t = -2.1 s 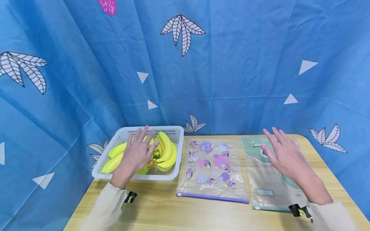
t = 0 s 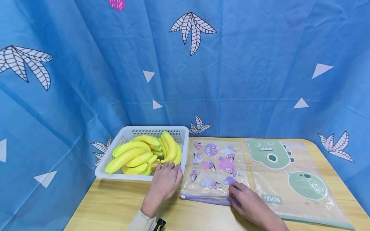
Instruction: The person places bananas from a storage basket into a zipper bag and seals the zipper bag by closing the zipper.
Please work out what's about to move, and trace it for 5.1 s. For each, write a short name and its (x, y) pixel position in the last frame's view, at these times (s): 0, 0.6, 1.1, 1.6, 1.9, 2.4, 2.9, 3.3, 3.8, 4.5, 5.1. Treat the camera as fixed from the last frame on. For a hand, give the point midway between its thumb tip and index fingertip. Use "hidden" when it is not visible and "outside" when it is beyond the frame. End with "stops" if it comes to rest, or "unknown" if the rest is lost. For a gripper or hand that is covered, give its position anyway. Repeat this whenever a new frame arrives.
clear zipper bag with pink cartoons and purple zip: (216, 168) (218, 164) (223, 156) (235, 155) (240, 149) (233, 153) (234, 156) (241, 161) (243, 153) (228, 155) (233, 153)
left hand: (178, 168) (176, 174) (176, 172) (186, 167) (207, 158) (211, 146) (212, 147) (214, 152) (217, 154) (207, 149) (211, 150)
right hand: (229, 201) (235, 175) (244, 154) (266, 146) (272, 145) (255, 152) (239, 158) (247, 145) (252, 141) (245, 152) (252, 137)

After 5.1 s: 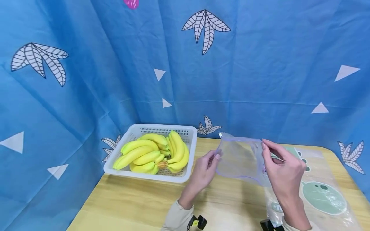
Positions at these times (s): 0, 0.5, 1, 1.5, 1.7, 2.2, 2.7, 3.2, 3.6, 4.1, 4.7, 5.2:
bunch of yellow bananas: (177, 153) (177, 153) (177, 153) (177, 155) (177, 155) (183, 154) (187, 159) (182, 152) (184, 149) (181, 147) (197, 149) (222, 153)
left hand: (218, 153) (193, 149) (171, 162) (166, 163) (166, 158) (164, 156) (166, 154) (164, 149) (163, 147) (163, 143) (162, 143) (188, 154)
right hand: (263, 143) (263, 144) (260, 148) (258, 146) (258, 147) (258, 147) (258, 147) (256, 148) stops

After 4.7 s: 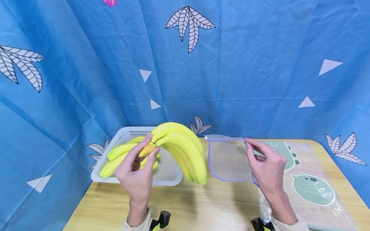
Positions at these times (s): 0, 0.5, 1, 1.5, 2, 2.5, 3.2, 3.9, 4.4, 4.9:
clear zipper bag with pink cartoons and purple zip: (230, 158) (238, 152) (238, 144) (254, 156) (276, 162) (270, 174) (261, 166) (256, 162) (255, 162) (246, 157)
bunch of yellow bananas: (182, 147) (209, 152) (219, 153) (227, 158) (230, 163) (230, 164) (235, 165) (239, 164) (241, 160) (231, 155)
left hand: (151, 144) (178, 153) (197, 159) (211, 160) (211, 165) (210, 166) (216, 167) (217, 168) (220, 163) (213, 157)
right hand: (246, 142) (244, 143) (243, 141) (238, 144) (237, 149) (230, 171) (234, 167) (238, 174) (246, 179) (234, 164)

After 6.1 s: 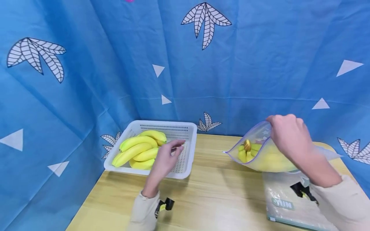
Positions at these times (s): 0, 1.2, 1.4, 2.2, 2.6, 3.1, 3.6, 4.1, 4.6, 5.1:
clear zipper bag with pink cartoons and purple zip: (275, 154) (286, 156) (287, 157) (285, 160) (284, 160) (287, 161) (288, 168) (290, 172) (292, 173) (308, 177)
bunch of yellow bananas: (267, 158) (280, 163) (282, 164) (281, 168) (281, 168) (284, 168) (282, 171) (279, 176) (283, 180) (276, 177)
bunch of yellow bananas: (135, 148) (135, 148) (140, 145) (141, 137) (152, 135) (169, 135) (196, 143) (218, 153) (245, 160) (249, 159)
left hand: (182, 144) (131, 147) (128, 147) (129, 138) (142, 132) (156, 129) (178, 133) (195, 138) (218, 147) (230, 152)
right hand: (271, 121) (287, 121) (288, 122) (285, 126) (286, 127) (292, 132) (291, 146) (282, 147) (278, 148) (265, 150)

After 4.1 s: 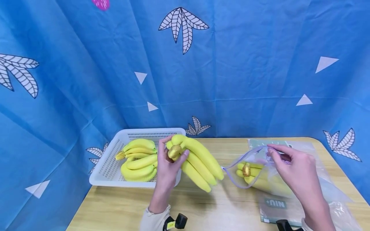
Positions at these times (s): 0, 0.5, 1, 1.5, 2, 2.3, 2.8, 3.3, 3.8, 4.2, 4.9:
clear zipper bag with pink cartoons and purple zip: (276, 175) (279, 175) (294, 179) (292, 179) (285, 182) (279, 179) (257, 160) (239, 150) (251, 155) stops
bunch of yellow bananas: (266, 179) (270, 183) (262, 181) (287, 178) hidden hidden hidden (239, 141) (248, 144) stops
bunch of yellow bananas: (195, 161) (223, 166) (229, 165) (230, 170) (228, 161) (225, 163) (211, 160) (221, 162) (229, 163) stops
left hand: (179, 145) (202, 153) (215, 157) (219, 165) (224, 167) (221, 165) (209, 160) (213, 165) (216, 168) (215, 169) (212, 168)
right hand: (267, 149) (264, 149) (250, 152) (241, 151) (241, 153) (235, 150) (210, 142) (234, 159) (247, 176) (247, 183) (250, 184)

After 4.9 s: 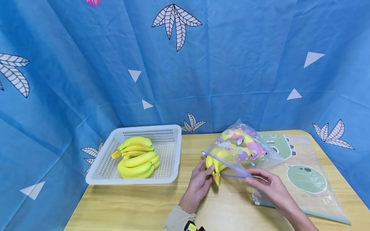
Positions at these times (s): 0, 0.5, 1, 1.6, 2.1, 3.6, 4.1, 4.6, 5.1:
bunch of yellow bananas: (224, 158) (224, 157) (225, 155) (236, 153) (234, 150) (237, 147) stops
left hand: (209, 163) (207, 163) (206, 162) (218, 160) (217, 160) (224, 167) (215, 169) (215, 166) (213, 166)
right hand: (245, 176) (243, 182) (250, 189) (256, 195) (260, 192) (276, 168) (280, 166) (279, 167) (276, 163)

